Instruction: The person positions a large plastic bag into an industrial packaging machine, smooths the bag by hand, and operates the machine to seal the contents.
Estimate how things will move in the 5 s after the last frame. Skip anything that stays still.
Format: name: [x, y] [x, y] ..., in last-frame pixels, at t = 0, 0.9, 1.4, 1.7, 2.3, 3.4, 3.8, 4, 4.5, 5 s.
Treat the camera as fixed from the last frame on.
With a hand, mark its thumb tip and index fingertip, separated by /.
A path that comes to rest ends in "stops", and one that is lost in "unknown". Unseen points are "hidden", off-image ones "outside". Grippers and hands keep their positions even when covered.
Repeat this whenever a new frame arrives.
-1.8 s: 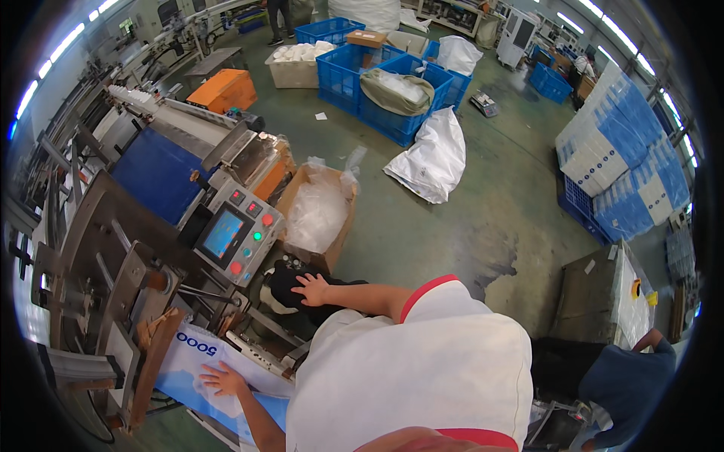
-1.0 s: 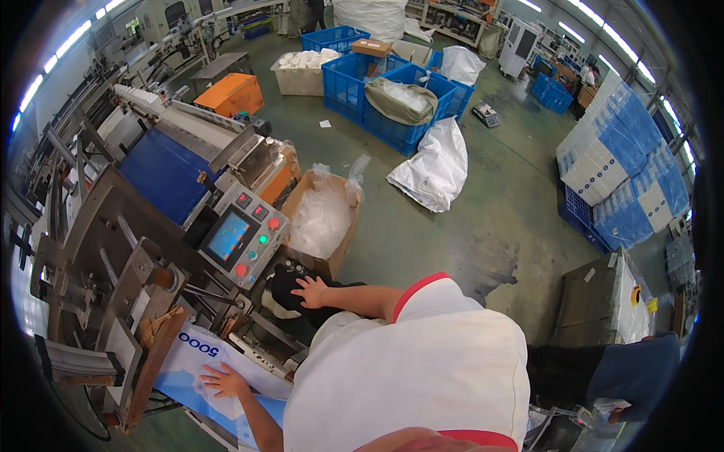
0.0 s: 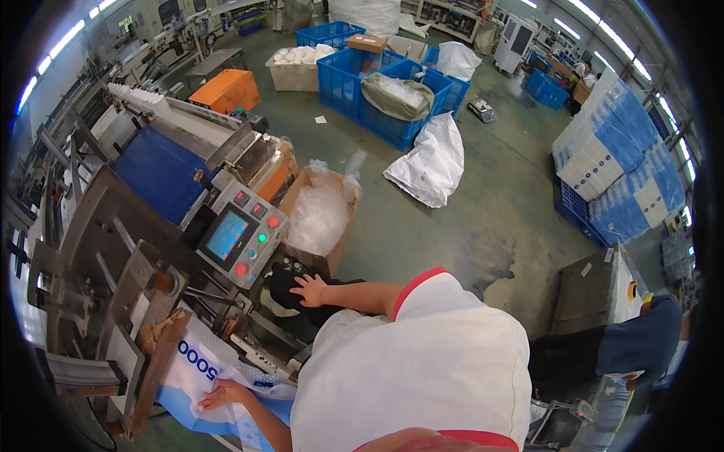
blue and white Manhua plastic bag: [224, 393] [241, 415] [239, 417] [239, 417] [246, 433] outside [289, 451] [284, 446] [273, 441] [251, 431]
left hand: [214, 379]/[199, 394] [198, 369]/[177, 375] [200, 368]/[178, 374] [199, 368]/[178, 374] [201, 367]/[178, 374] [210, 383]/[190, 394] [229, 383]/[209, 397] [244, 382]/[222, 396] unknown
right hand: [302, 304]/[291, 291] [259, 363]/[234, 351] [244, 394]/[217, 376] [244, 393]/[215, 376] [227, 388]/[194, 359] [217, 376]/[212, 374] [245, 366]/[261, 365] [247, 375]/[265, 372] [252, 380]/[270, 376] [226, 357]/[242, 358]

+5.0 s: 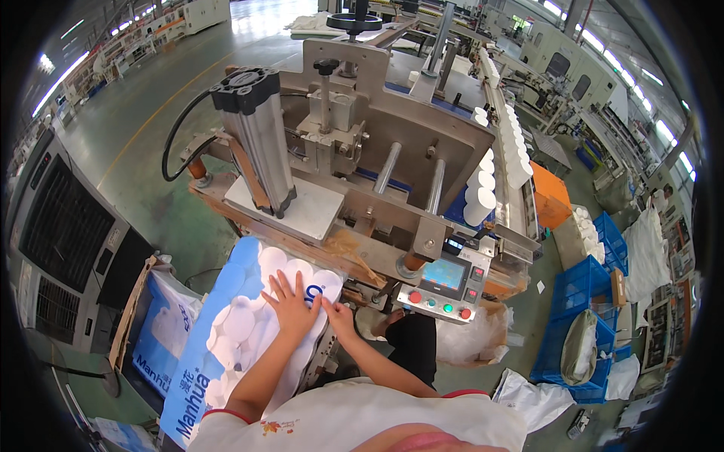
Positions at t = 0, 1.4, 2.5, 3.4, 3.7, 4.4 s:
blue and white Manhua plastic bag: [249, 333] [234, 384] [234, 384] [234, 384] [234, 384] hidden
blue and white Manhua plastic bag: [164, 330] [192, 319] [269, 349] [252, 350] [244, 383] [251, 373]
left hand: [318, 299]/[297, 275] [230, 326]/[238, 317] [248, 350]/[240, 328] [236, 346]/[229, 329] [264, 390]/[245, 367] [289, 324]/[289, 305]
right hand: [324, 300]/[327, 315] [342, 337]/[323, 329] [384, 348]/[386, 348] [359, 331]/[356, 323] [324, 329]/[320, 327] [308, 329]/[306, 326]

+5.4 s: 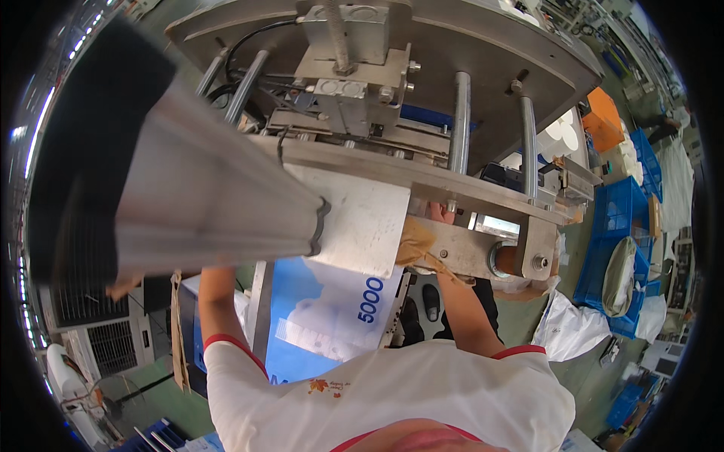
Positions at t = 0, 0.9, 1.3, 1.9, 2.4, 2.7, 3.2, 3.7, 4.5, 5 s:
blue and white Manhua plastic bag: [328, 316] [334, 296] [337, 293] [335, 283] [329, 275] [330, 274] [332, 272] [328, 277] [331, 279] [333, 281]
left hand: [273, 225]/[269, 223] [297, 190]/[288, 186] [295, 190]/[286, 183] [365, 264]/[349, 243] [361, 258]/[345, 238] unknown
right hand: [438, 225]/[442, 218] [430, 186]/[419, 182] [426, 193]/[431, 181] [418, 267]/[420, 255] [464, 315]/[467, 308] [464, 321]/[466, 315] [463, 320]/[464, 314] [465, 316]/[466, 309] stops

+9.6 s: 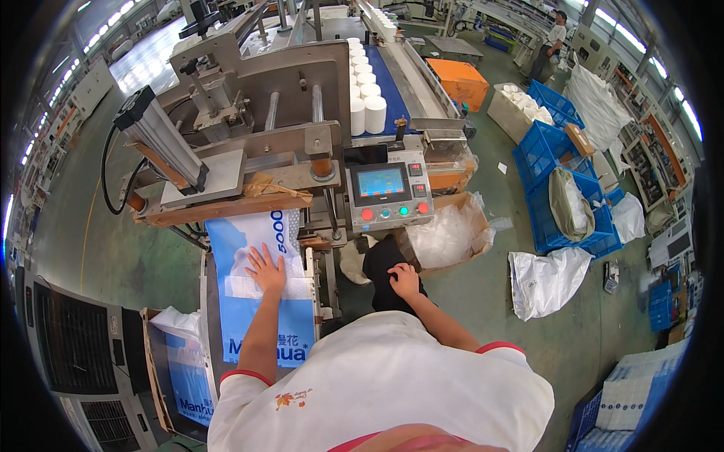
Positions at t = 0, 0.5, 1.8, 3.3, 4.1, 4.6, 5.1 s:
blue and white Manhua plastic bag: hidden hidden [261, 285] [261, 286] [256, 289] [252, 292] [247, 298]

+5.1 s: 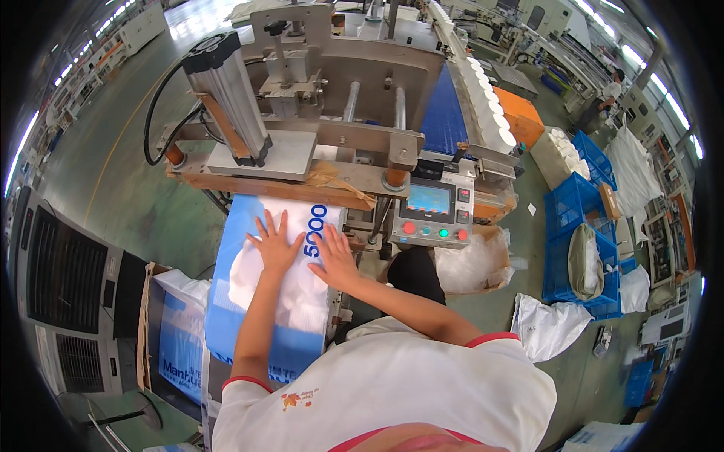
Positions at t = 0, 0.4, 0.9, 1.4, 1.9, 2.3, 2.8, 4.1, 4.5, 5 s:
blue and white Manhua plastic bag: [271, 285] [273, 291] [274, 295] [272, 296] [267, 322] [264, 326] [263, 329] [263, 302] [268, 289] [268, 289]
right hand: [311, 264]/[318, 235] [298, 262]/[308, 228] [298, 263]/[308, 229] [292, 278]/[304, 231] [284, 287]/[298, 237] [290, 277]/[289, 238] [317, 279]/[327, 291] [327, 246]/[332, 262] [406, 278]/[402, 286] [379, 302]/[379, 305]

